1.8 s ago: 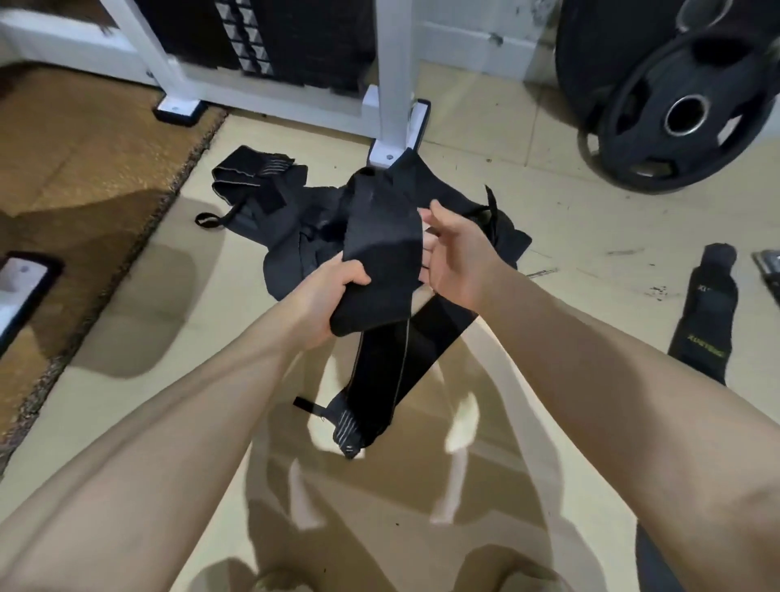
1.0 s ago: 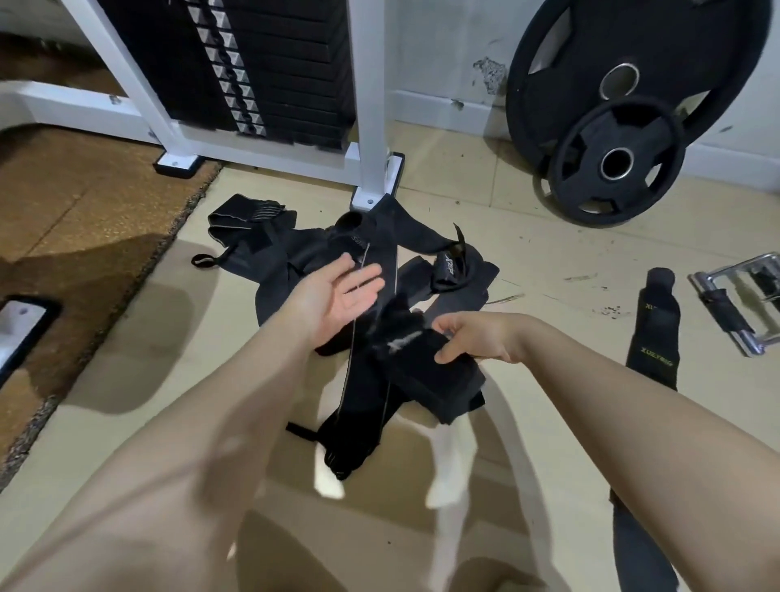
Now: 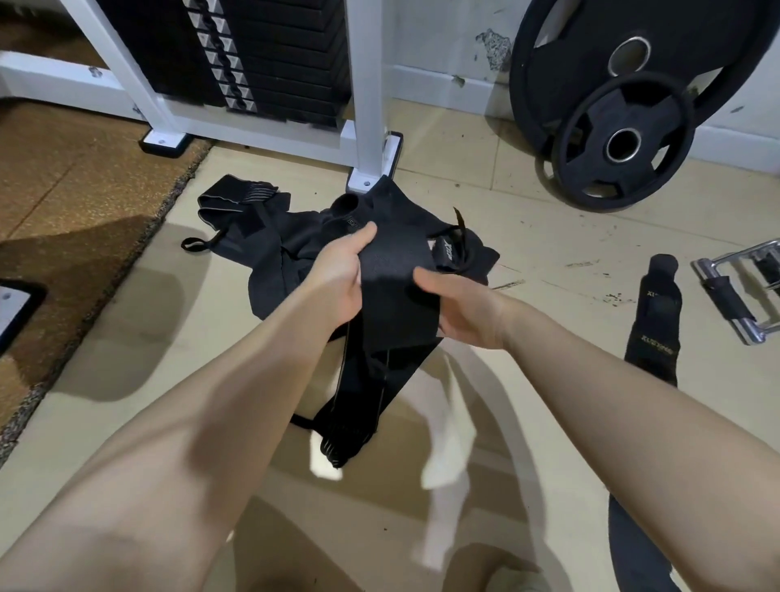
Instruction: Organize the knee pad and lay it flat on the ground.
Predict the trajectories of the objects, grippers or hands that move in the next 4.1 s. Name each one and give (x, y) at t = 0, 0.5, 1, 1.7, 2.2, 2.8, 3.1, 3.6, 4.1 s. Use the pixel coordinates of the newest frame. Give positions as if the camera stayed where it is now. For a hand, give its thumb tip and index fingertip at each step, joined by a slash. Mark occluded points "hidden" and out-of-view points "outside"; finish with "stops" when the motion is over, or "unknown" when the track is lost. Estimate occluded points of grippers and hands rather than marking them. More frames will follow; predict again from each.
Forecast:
black XTEP wrap: (397, 290) (421, 216) (381, 291) (380, 266) (383, 299) (406, 283) (388, 236) (316, 217) (268, 225)
black XTEP wrap: (453, 250) (453, 250) (453, 250) (451, 247) (459, 255) (439, 292) (430, 296) (377, 264) (341, 185)
black wrap with white edging: (363, 378) (363, 378) (363, 378) (363, 378) (363, 378) (363, 378) (363, 378) (380, 372) (365, 288)
left hand: (373, 226)/(394, 234) (357, 197)/(425, 246) (376, 292)/(387, 281) (372, 267)/(382, 246) (380, 273)/(389, 271) (425, 256)/(440, 256) (414, 252)/(418, 240) (335, 228)/(345, 219) (242, 128)/(248, 117)
right hand: (403, 272)/(382, 282) (443, 200)/(429, 184) (427, 243)/(394, 286) (443, 258)/(450, 234) (480, 277)/(463, 260) (510, 277)/(504, 269) (426, 244)/(436, 235) (359, 244)/(378, 230) (362, 142)/(368, 145)

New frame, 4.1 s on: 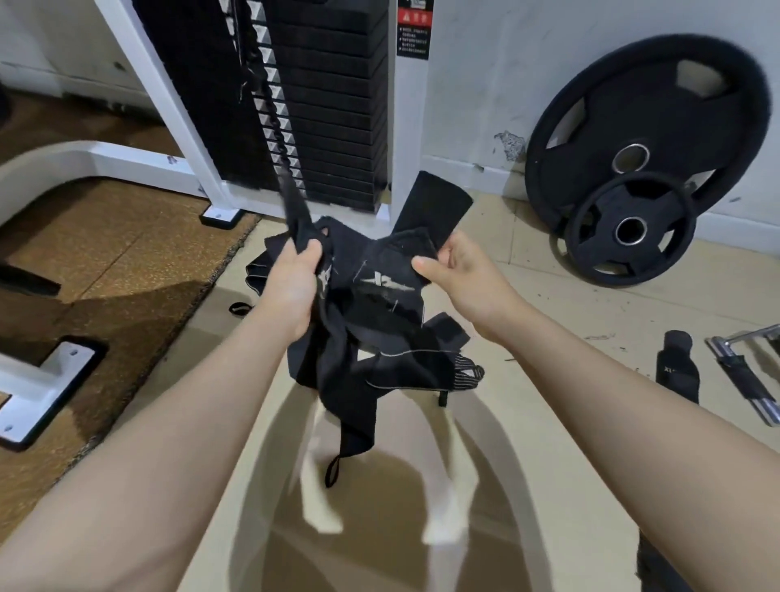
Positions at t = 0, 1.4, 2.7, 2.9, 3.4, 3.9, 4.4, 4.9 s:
black XTEP wrap: (327, 311) (399, 277) (359, 332) (353, 349) (346, 314) (337, 308) (383, 318) (418, 340)
black XTEP wrap: (390, 281) (445, 335) (408, 336) (400, 335) (436, 340) (419, 296) (429, 291) (494, 326)
black wrap with white edging: (408, 370) (556, 517) stops
left hand: (315, 237)/(318, 225) (422, 291)/(430, 273) (359, 302)/(375, 278) (322, 314)/(338, 300) (332, 296)/(346, 262) (330, 306)/(308, 233) (381, 288)/(411, 286) (408, 301)/(403, 272)
right hand: (415, 255)/(419, 256) (406, 224)/(399, 232) (410, 313)/(425, 278) (400, 354)/(424, 326) (399, 245)/(414, 247) (344, 275)/(339, 281) (423, 250)/(423, 222) (504, 290)/(494, 273)

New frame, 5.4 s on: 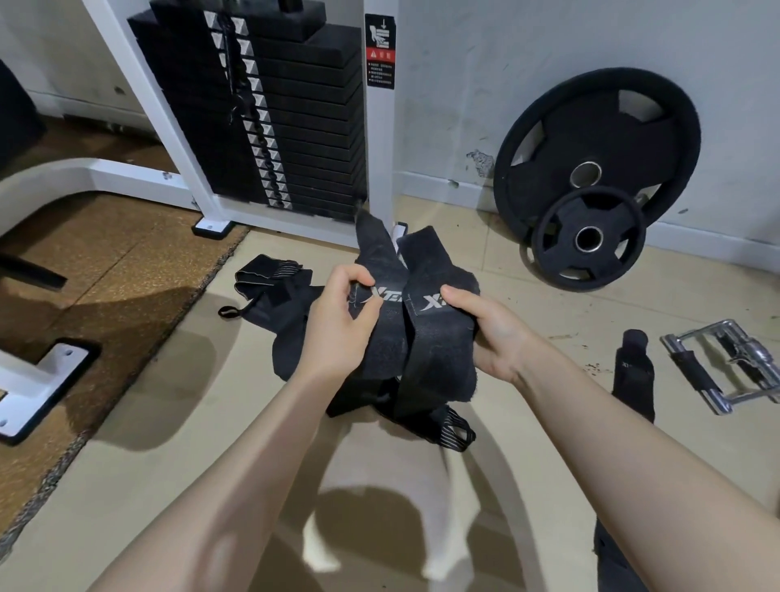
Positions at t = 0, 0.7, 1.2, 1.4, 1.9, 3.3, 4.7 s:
black XTEP wrap: (381, 330) (390, 312) (394, 240) (403, 189) (403, 274) (401, 198) (425, 200)
black XTEP wrap: (439, 339) (447, 322) (467, 310) (459, 325) (462, 316) (428, 338) (413, 332)
left hand: (378, 295)/(374, 283) (383, 327)/(375, 239) (380, 219)/(383, 147) (390, 202)/(385, 121) (400, 243)/(407, 169) (376, 200)/(358, 138) (417, 210)/(379, 103)
right hand: (435, 290)/(418, 289) (440, 274)/(435, 258) (481, 219)/(464, 227) (458, 258)/(440, 252) (474, 242)/(454, 225) (419, 254)/(411, 254) (435, 190)/(414, 199)

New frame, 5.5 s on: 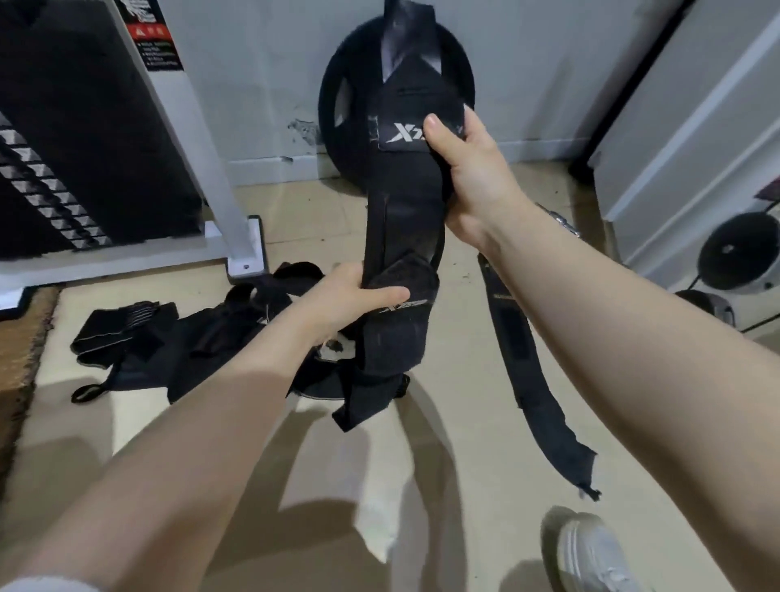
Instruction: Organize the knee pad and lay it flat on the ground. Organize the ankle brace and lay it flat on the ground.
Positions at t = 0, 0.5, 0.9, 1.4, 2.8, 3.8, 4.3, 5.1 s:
black XTEP wrap: (408, 189) (487, 246) (471, 314) (440, 273) (432, 287) (435, 291) (433, 299) (433, 299)
black XTEP wrap: (392, 336) (569, 385) (620, 443) (477, 379) (466, 369) (471, 378) (465, 389) (465, 389)
black wrap with yellow lettering: (524, 360) (524, 360) (524, 360) (524, 360) (524, 360) (523, 353) (541, 357) (542, 390)
left hand: (406, 287)/(408, 276) (572, 320)/(590, 328) (569, 393)/(590, 388) (453, 328)/(454, 316) (456, 406)/(450, 396) (482, 435)/(475, 402) (495, 438)/(484, 402) (277, 327)/(286, 297)
right hand: (417, 129)/(412, 113) (568, 265)/(564, 217) (551, 333)/(533, 280) (493, 290)/(479, 256) (478, 411)/(475, 413) (551, 433)/(549, 404) (539, 409)/(541, 398) (374, 307)/(370, 298)

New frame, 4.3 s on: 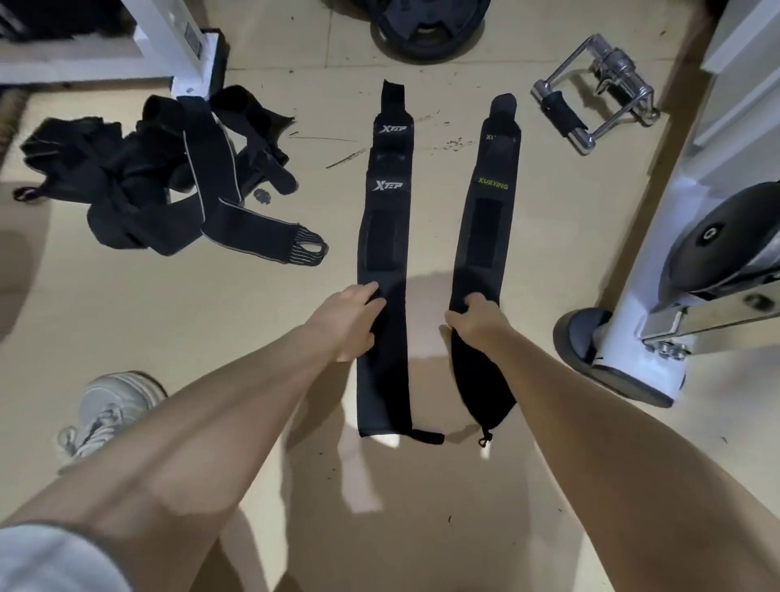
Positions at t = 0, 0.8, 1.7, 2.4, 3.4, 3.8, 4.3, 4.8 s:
black wrap with yellow lettering: (481, 250) (422, 189) stops
black wrap with white edging: (217, 195) (217, 195) (227, 175) (223, 121) (288, 227) stops
wide plain black wrap: (134, 226) (134, 226) (64, 132) outside outside outside outside outside
black brace with white logo: (97, 177) (97, 177) (120, 166) outside outside outside stops
black ankle brace with strap: (253, 132) (253, 132) (232, 85) (126, 82) hidden hidden (259, 130) (259, 130)
left hand: (370, 327)/(381, 287) (171, 153)/(191, 121) (134, 52)/(132, 9) outside outside outside outside (4, 124)/(11, 110)
right hand: (447, 312)/(468, 303) (249, 134)/(261, 126) (135, 42)/(145, 48) outside (38, 85)/(31, 76) outside outside outside

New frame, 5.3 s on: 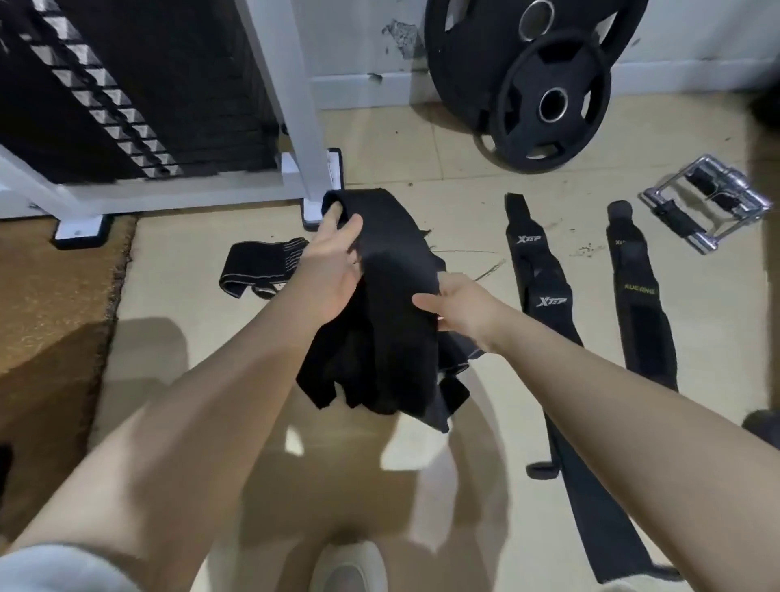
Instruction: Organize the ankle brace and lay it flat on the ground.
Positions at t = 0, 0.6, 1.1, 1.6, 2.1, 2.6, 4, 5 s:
wide plain black wrap: (400, 293) (481, 360) (473, 408) stops
black brace with white logo: (339, 360) (349, 311) (344, 297) (362, 293) (341, 275) (355, 314) (363, 349) (312, 297)
left hand: (363, 219)/(363, 200) (367, 346)/(341, 327) (367, 287)/(385, 273) (349, 296)/(358, 305) (347, 271)/(360, 268) (367, 281)/(370, 299) (331, 346)/(355, 340) (340, 261)/(339, 271)
right hand: (414, 297)/(400, 295) (501, 311)/(510, 308) (396, 265)/(372, 289) (429, 263)/(433, 219) (401, 276)/(402, 293) (383, 277)/(375, 276) (430, 249)/(414, 248) (367, 272)/(355, 210)

